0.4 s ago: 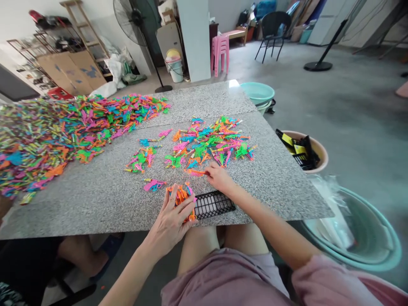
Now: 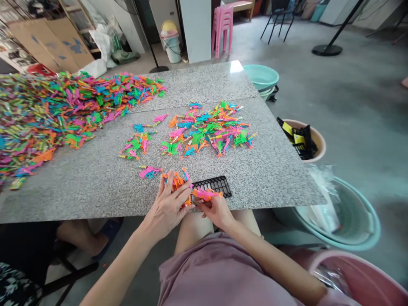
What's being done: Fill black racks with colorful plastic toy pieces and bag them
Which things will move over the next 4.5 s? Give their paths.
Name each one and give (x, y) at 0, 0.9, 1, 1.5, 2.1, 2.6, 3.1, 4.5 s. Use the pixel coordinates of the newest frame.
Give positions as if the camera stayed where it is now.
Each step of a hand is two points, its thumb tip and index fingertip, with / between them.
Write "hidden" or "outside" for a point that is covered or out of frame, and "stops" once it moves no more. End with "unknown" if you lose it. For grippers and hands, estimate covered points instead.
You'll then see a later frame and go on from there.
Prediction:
pink plastic toy gun: hidden hidden hidden (229, 159) (227, 162) (238, 174) (195, 183) (190, 180)
blue plastic toy gun: hidden hidden hidden hidden hidden (233, 157) (233, 157) (208, 189)
right hand: (199, 203)/(195, 202) (207, 182)/(208, 176) (217, 158)/(223, 150) (232, 144)/(235, 136) (234, 162)/(233, 159) (249, 182)/(251, 180) (193, 183)/(191, 184) (211, 191)/(216, 191)

